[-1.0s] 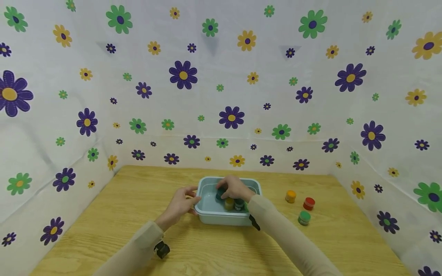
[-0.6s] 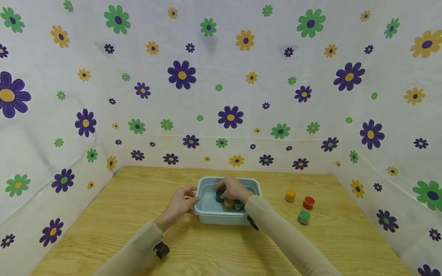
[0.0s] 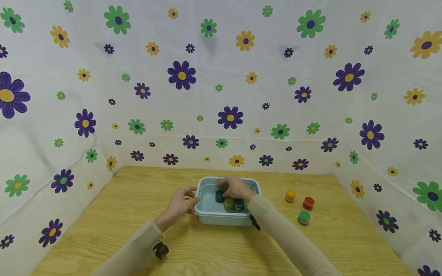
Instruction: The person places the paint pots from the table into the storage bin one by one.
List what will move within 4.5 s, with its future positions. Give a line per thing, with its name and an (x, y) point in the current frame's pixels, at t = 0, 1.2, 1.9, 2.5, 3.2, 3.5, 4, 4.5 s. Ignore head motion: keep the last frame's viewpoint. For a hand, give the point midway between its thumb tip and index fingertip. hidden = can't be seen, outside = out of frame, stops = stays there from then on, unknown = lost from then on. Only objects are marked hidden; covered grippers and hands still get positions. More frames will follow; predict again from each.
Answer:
green paint pot: (304, 218) (304, 218) (304, 218) (304, 218) (303, 218) (304, 218) (297, 217) (287, 213)
right hand: (221, 190) (246, 180) (270, 184) (290, 193) (298, 212) (300, 215) (295, 213) (284, 209)

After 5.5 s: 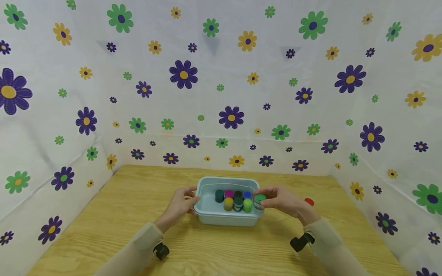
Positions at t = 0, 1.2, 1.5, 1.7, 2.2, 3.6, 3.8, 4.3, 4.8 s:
green paint pot: (260, 201) (222, 196) (217, 196) (218, 198) (219, 201) stops
right hand: (257, 198) (221, 191) (217, 192) (217, 194) (218, 197) (225, 190) (230, 185) (247, 180) (268, 177)

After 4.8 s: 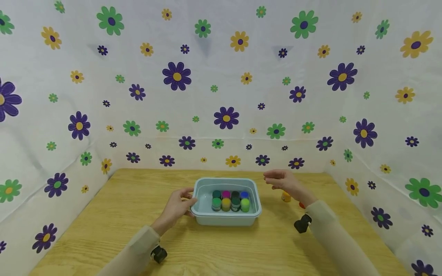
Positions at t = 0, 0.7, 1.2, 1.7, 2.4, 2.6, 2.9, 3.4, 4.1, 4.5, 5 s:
orange paint pot: (286, 197) (286, 197) (286, 195) (280, 196) (270, 188) (267, 186) (258, 186) (232, 190) (207, 188) (206, 191) (208, 193)
right hand: (264, 176) (282, 185) (282, 190) (276, 193) (267, 183) (263, 182) (253, 183) (228, 186) (205, 184) (204, 187) (205, 190)

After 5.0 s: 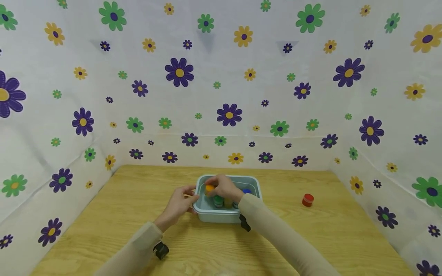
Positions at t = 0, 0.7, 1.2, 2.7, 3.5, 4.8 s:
right hand: (207, 188) (209, 189) (209, 189) (232, 187) (258, 179) (301, 194)

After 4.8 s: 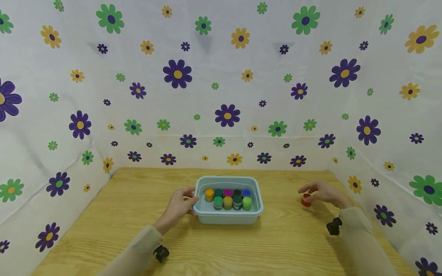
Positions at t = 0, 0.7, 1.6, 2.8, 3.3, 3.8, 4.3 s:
red paint pot: (306, 200) (307, 200) (294, 199) (267, 188) (259, 188) (248, 186) (237, 187)
right hand: (300, 194) (302, 197) (290, 195) (262, 183) (255, 183) (245, 181) (234, 183)

